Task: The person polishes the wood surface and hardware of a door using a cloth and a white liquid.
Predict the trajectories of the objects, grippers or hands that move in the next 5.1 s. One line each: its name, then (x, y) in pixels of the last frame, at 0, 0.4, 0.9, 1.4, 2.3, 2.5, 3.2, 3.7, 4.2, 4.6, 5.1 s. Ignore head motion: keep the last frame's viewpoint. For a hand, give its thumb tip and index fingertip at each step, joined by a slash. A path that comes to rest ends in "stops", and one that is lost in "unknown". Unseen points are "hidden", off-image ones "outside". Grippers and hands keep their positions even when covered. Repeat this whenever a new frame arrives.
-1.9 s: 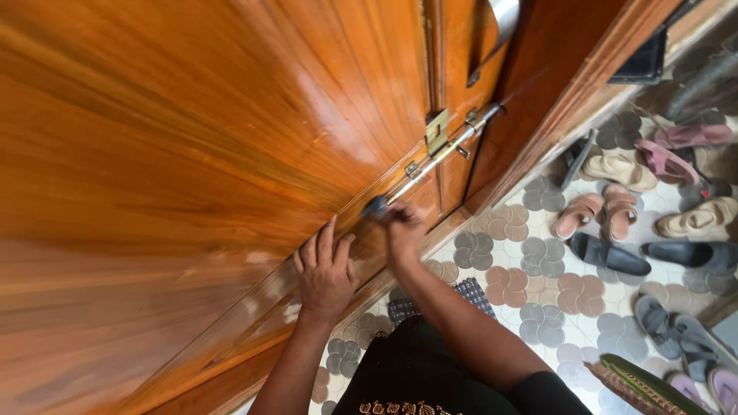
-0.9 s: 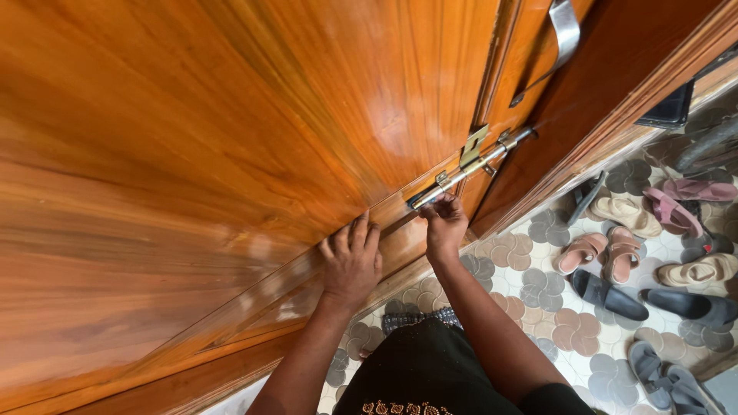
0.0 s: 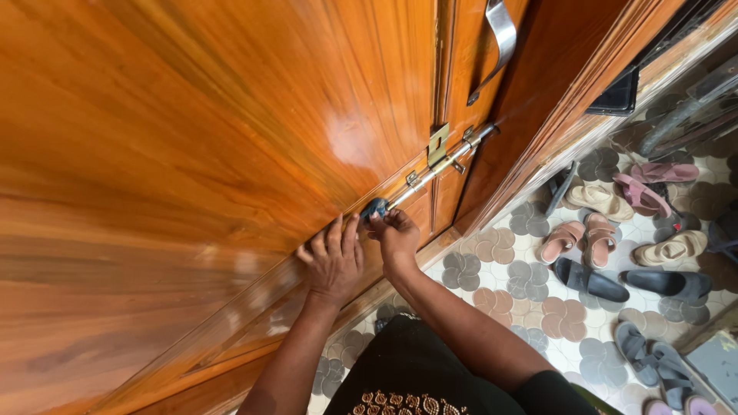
blue floral cloth: (374, 210) (363, 214) (393, 192) (399, 187) (435, 175) (457, 195) (418, 192) (409, 195) (458, 168) (404, 201) (377, 226)
left hand: (355, 241)/(351, 219) (348, 240)/(349, 215) (355, 247)/(353, 212) (362, 253)/(357, 215) (361, 246)/(358, 206) (364, 246)/(360, 208) (361, 250)/(357, 215) (358, 255)/(353, 220) (356, 258)/(353, 222) (355, 252)/(353, 217) (352, 276)/(365, 228)
right hand: (375, 215)/(376, 216) (365, 219)/(380, 207) (405, 196)/(406, 191) (411, 193)/(410, 189) (451, 184)/(459, 188) (459, 194)/(464, 193) (411, 194)/(416, 186) (387, 205)/(395, 203) (434, 173)/(448, 163) (393, 207)/(408, 190) (372, 232)/(359, 223)

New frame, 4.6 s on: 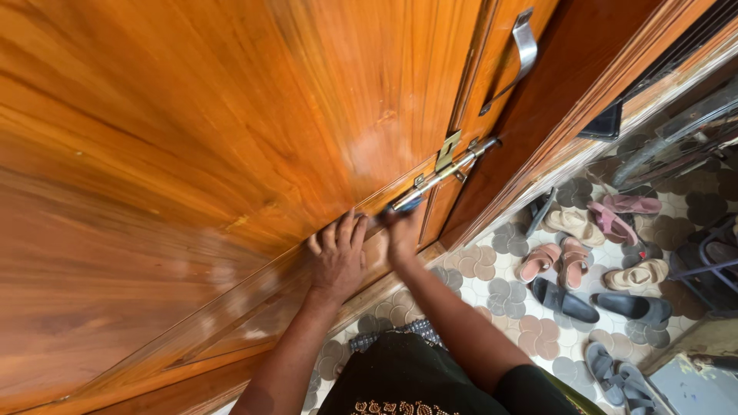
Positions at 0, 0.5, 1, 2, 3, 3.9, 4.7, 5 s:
blue floral cloth: (406, 205) (377, 229) (373, 227) (404, 196) (362, 221) (191, 328) (326, 247) (379, 211)
left hand: (361, 251)/(361, 216) (357, 274)/(372, 227) (325, 304)/(335, 288) (284, 333)/(285, 299) (279, 338)/(281, 321) (277, 339)/(289, 315) (301, 328)/(298, 323) (307, 328)/(304, 320)
right hand: (395, 210)/(409, 194) (372, 235)/(360, 225) (368, 224)/(376, 217) (405, 189)/(409, 182) (355, 225)/(365, 215) (217, 332)/(207, 327) (340, 254)/(314, 262) (394, 218)/(374, 218)

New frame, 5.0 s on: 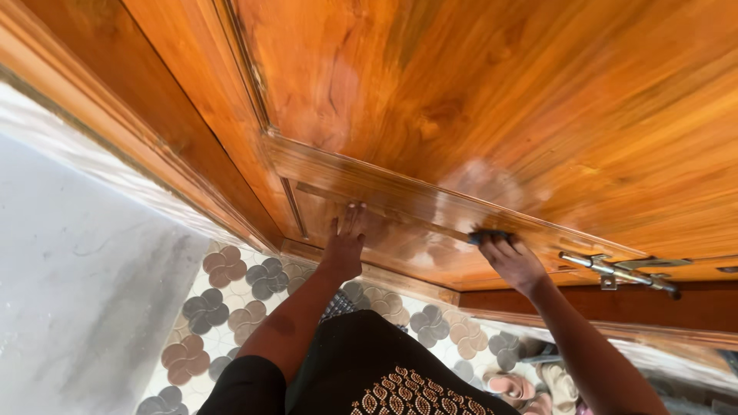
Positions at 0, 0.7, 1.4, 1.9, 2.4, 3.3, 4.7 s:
blue floral cloth: (488, 236) (328, 200) (366, 205) (472, 239) (546, 259) (516, 295) (536, 263)
left hand: (353, 255)/(354, 246) (334, 262)/(331, 239) (354, 260)/(353, 238) (406, 273)/(411, 261) (402, 274)/(406, 260) (498, 291)/(497, 282) (456, 316)/(456, 302)
right hand: (492, 252)/(480, 237) (357, 231)/(336, 202) (386, 233)/(369, 203) (485, 261)/(474, 235) (551, 284)/(545, 256) (530, 318)/(536, 294) (537, 272)/(538, 267)

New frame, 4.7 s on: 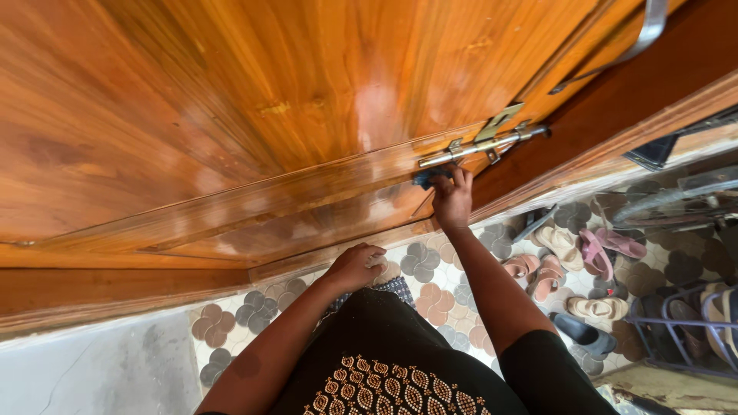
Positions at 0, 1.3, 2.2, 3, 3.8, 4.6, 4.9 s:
blue floral cloth: (430, 176) (368, 187) (256, 211) (168, 239) (267, 213) hidden hidden
left hand: (384, 268)/(383, 254) (277, 259)/(252, 226) (222, 298)/(207, 270) (210, 313)/(198, 289) (278, 261)/(275, 242) (417, 241)/(414, 220) (439, 235)/(432, 217)
right hand: (436, 184)/(433, 179) (377, 213)/(365, 184) (269, 239)/(254, 207) (193, 253)/(170, 234) (284, 231)/(273, 212) (414, 209)/(413, 189) (442, 202)/(439, 183)

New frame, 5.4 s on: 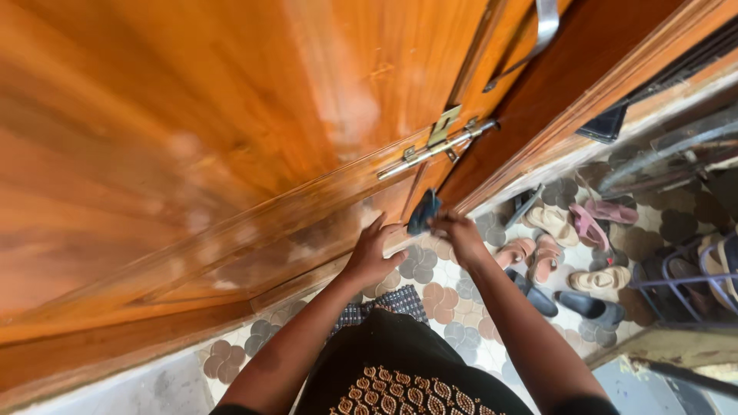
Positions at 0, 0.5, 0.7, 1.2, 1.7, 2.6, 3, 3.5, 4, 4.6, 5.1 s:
blue floral cloth: (424, 212) (367, 218) (331, 223) (255, 239) (144, 245) (155, 274) (183, 263) (219, 308) (240, 281) (277, 265) (388, 260)
left hand: (403, 258)/(403, 230) (368, 226)/(368, 222) (334, 231)/(333, 208) (252, 254)/(211, 207) (155, 283)/(110, 239) (86, 286)/(72, 264) (143, 307)/(58, 264) (250, 321)/(235, 267) (254, 314)/(254, 271) (302, 308)/(300, 266) (384, 275)/(387, 267)
right hand: (429, 221)/(429, 219) (389, 232)/(387, 222) (358, 232)/(359, 224) (287, 251)/(287, 212) (223, 275)/(215, 228) (231, 280)/(234, 271) (232, 269)/(231, 253) (233, 278)/(240, 273) (237, 265)/(239, 261) (284, 254)/(287, 250) (417, 222)/(421, 216)

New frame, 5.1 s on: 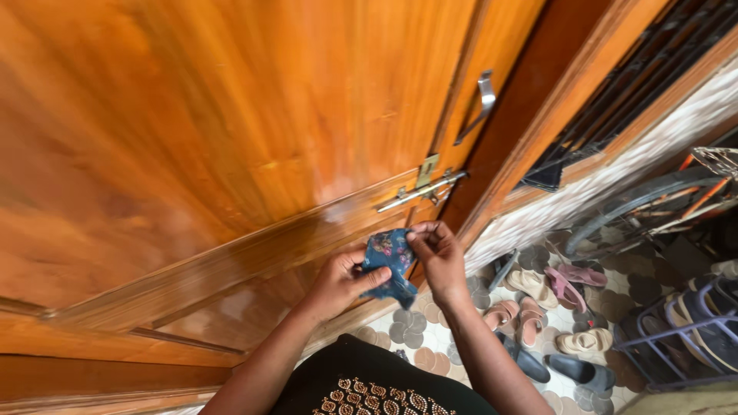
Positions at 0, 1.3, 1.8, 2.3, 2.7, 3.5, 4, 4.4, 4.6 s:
blue floral cloth: (390, 265) (481, 275) (531, 222) (535, 204) (504, 212) (461, 214) (454, 208) (443, 213) (428, 216)
white bottle with blue nozzle: hidden hidden hidden hidden hidden hidden hidden (557, 90) (571, 114)
left hand: (387, 274)/(390, 270) (478, 279)/(470, 273) (526, 220)/(515, 210) (532, 203)/(521, 192) (506, 216)/(492, 207) (460, 207)/(429, 214) (448, 203)/(440, 198) (433, 212)/(431, 205) (414, 217)/(416, 210)
right hand: (412, 234)/(414, 229) (494, 273)/(486, 253) (551, 198)/(544, 189) (506, 105)/(499, 106) (475, 100)/(462, 103) (497, 105)/(494, 111) (512, 91)/(520, 88) (549, 105)/(566, 85) (564, 132)/(588, 111)

